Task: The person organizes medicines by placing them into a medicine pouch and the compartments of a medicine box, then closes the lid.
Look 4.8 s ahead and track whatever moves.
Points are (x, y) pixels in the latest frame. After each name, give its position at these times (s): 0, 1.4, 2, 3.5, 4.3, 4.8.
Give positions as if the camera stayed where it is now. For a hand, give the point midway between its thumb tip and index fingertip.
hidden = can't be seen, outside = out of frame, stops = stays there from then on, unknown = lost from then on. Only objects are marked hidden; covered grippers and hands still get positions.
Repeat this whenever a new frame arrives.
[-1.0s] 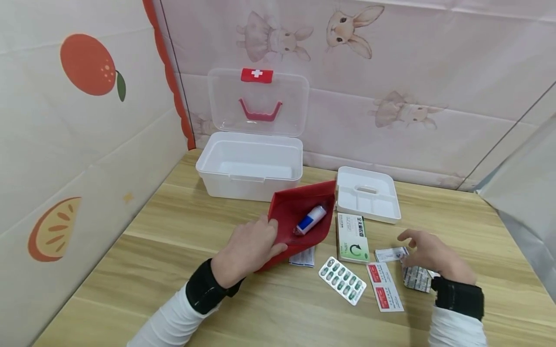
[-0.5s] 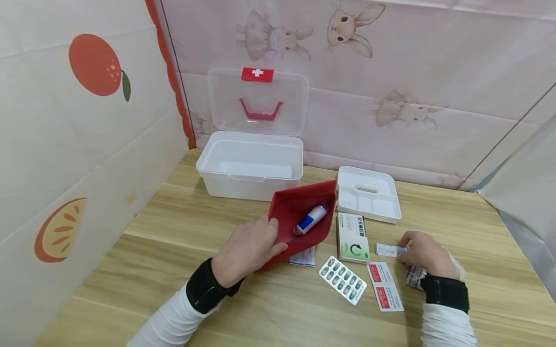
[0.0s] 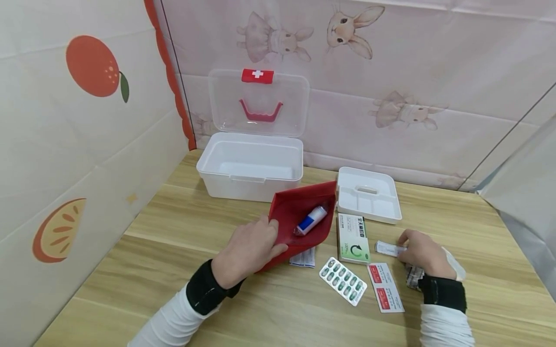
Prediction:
narrow white bandage packet: (391, 250) (399, 203) (383, 193) (319, 204) (302, 216) (305, 225)
right hand: (396, 250) (400, 204) (384, 201) (322, 208) (308, 211) (307, 221)

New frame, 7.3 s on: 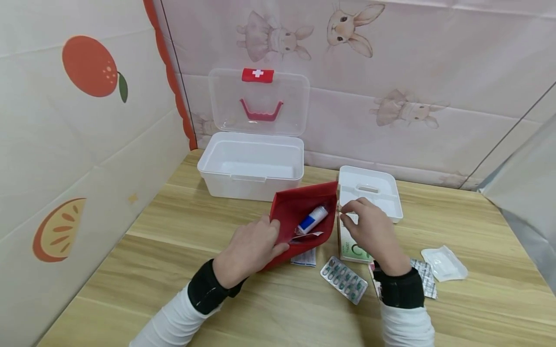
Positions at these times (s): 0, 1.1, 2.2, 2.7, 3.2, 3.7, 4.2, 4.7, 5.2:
white gauze packet: (444, 263) (444, 263) (444, 263) (440, 263) (434, 261) (434, 254) (423, 219) (411, 206) (405, 202)
silver foil blister pack: (424, 278) (424, 278) (424, 278) (424, 278) (419, 276) (412, 279) stops
right hand: (338, 215) (366, 219) (421, 244) (424, 256) (427, 256) (432, 246) (422, 209) (418, 193) (415, 185)

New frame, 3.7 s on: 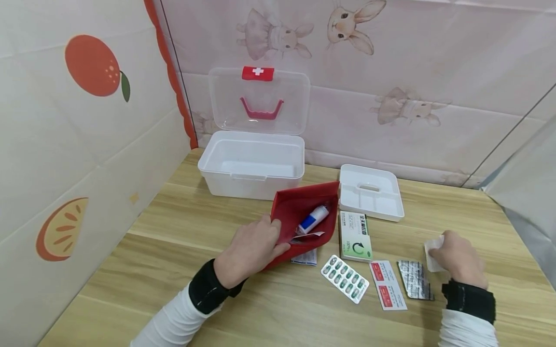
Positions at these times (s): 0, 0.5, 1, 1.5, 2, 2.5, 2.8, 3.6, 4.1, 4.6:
white gauze packet: (435, 254) (424, 218) (412, 206) (406, 201) (398, 227) (394, 240) (392, 234) stops
right hand: (434, 245) (423, 208) (419, 192) (416, 184) (396, 218) (394, 232) (402, 232) (373, 270) (344, 276) (333, 274)

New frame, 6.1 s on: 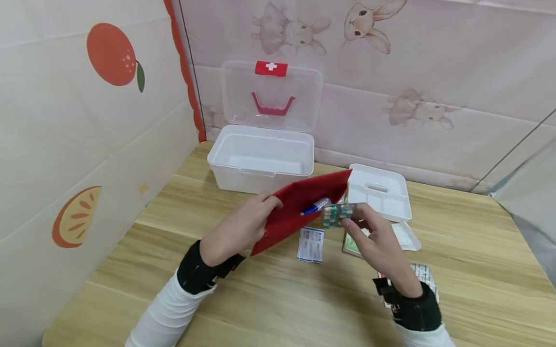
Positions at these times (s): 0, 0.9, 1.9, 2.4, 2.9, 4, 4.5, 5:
red medicine pouch: (295, 207) (280, 202) (276, 202) (278, 203) (284, 209) (281, 200) stops
green capsule blister pack: (339, 214) (288, 198) (280, 215) hidden hidden (281, 200) (278, 201) (278, 204)
small pill blister pack: hidden (336, 196) (336, 196) (336, 196) (336, 196) (336, 196) (336, 196) (333, 208)
blue and white ointment tube: (316, 206) (290, 210) (291, 211) (291, 211) hidden hidden hidden hidden
left hand: (274, 218) (252, 205) (256, 205) (251, 217) (249, 216) (242, 203) (241, 205) (243, 209)
right hand: (338, 217) (292, 196) (277, 214) (289, 223) (311, 205) (319, 214) (319, 213) (325, 221)

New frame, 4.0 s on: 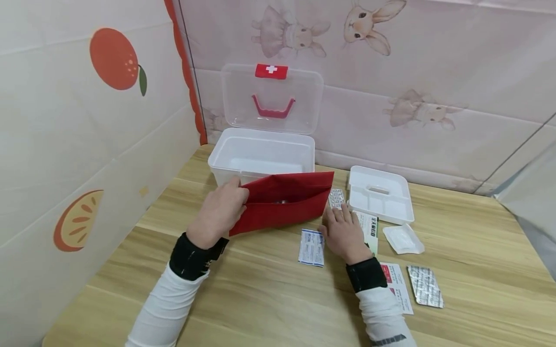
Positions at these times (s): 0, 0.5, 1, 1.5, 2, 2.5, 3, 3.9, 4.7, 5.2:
green capsule blister pack: (281, 202) (279, 204) (278, 206) (277, 214) stops
small pill blister pack: (336, 199) (337, 198) (334, 210) (331, 217) (339, 212) (344, 202) (343, 189) (307, 198) (305, 212) (307, 214)
left hand: (242, 206) (242, 207) (243, 211) (248, 218) (250, 218) stops
right hand: (320, 216) (320, 215) (326, 224) (329, 225) (335, 217) (344, 199) (345, 187) (314, 198) (306, 209) (309, 210)

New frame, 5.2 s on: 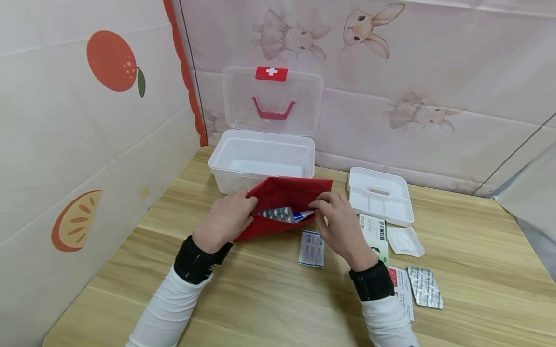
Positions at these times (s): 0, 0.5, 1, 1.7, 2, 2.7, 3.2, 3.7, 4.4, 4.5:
blue and white sachet: (312, 249) (312, 249) (312, 249) (311, 249) (305, 248) (307, 237) (308, 238) (298, 221) (303, 198) (302, 199)
right hand: (309, 210) (317, 209) (330, 201) (308, 242) (304, 245) (310, 245) (314, 243) (301, 225) (310, 206) (309, 207)

